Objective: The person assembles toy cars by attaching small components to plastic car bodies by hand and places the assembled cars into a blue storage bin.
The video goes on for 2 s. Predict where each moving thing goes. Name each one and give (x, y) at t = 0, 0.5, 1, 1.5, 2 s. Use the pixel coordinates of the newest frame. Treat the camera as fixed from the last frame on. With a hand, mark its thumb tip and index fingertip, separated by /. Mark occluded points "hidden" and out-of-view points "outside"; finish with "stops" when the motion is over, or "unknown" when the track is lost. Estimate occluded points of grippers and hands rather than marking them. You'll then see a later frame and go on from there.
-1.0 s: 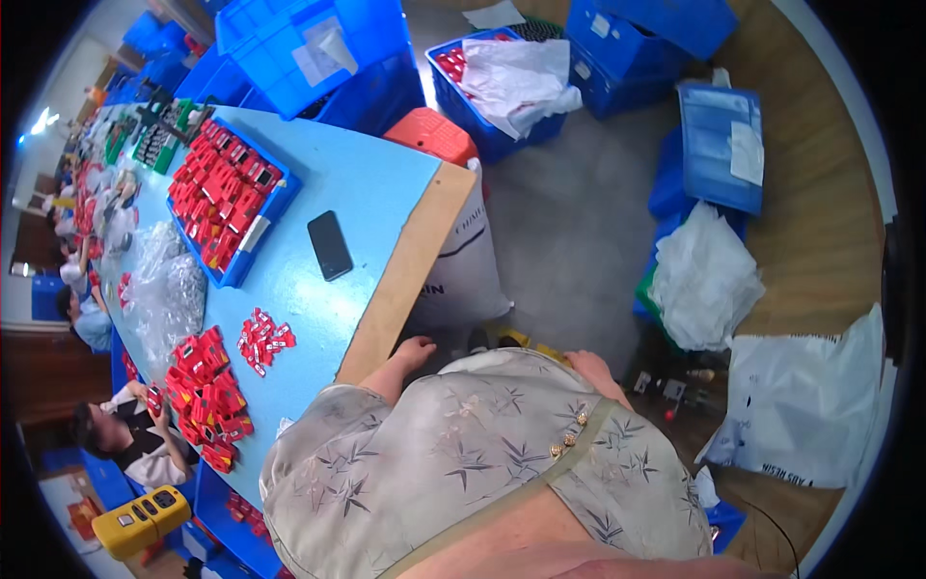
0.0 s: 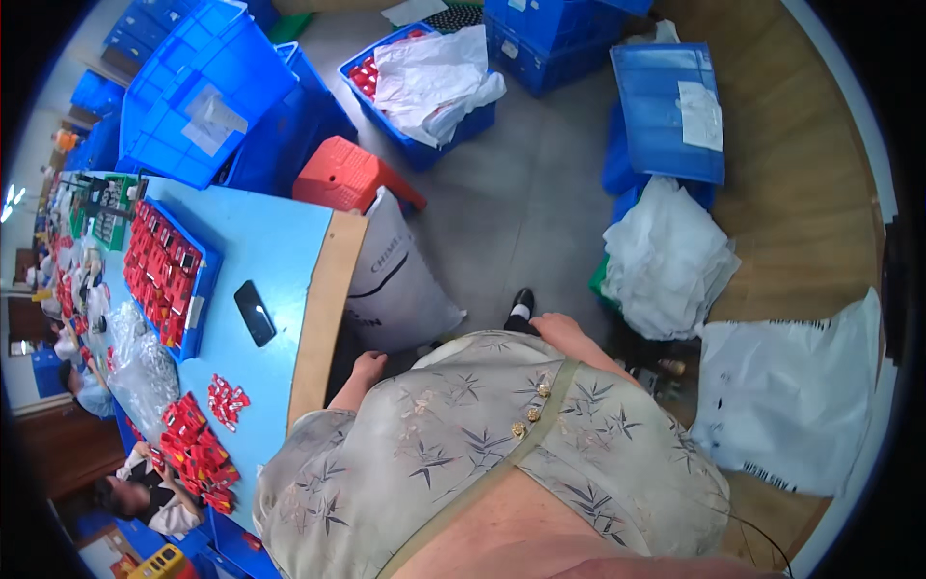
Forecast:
left hand: (389, 355)/(384, 352) (477, 285)/(472, 275) (362, 215)/(337, 196) (350, 232)/(334, 222) (351, 232)/(335, 225)
right hand: (541, 334)/(536, 327) (586, 293)/(577, 278) (575, 241)/(564, 240) (572, 163)/(568, 156) (550, 130)/(547, 125)

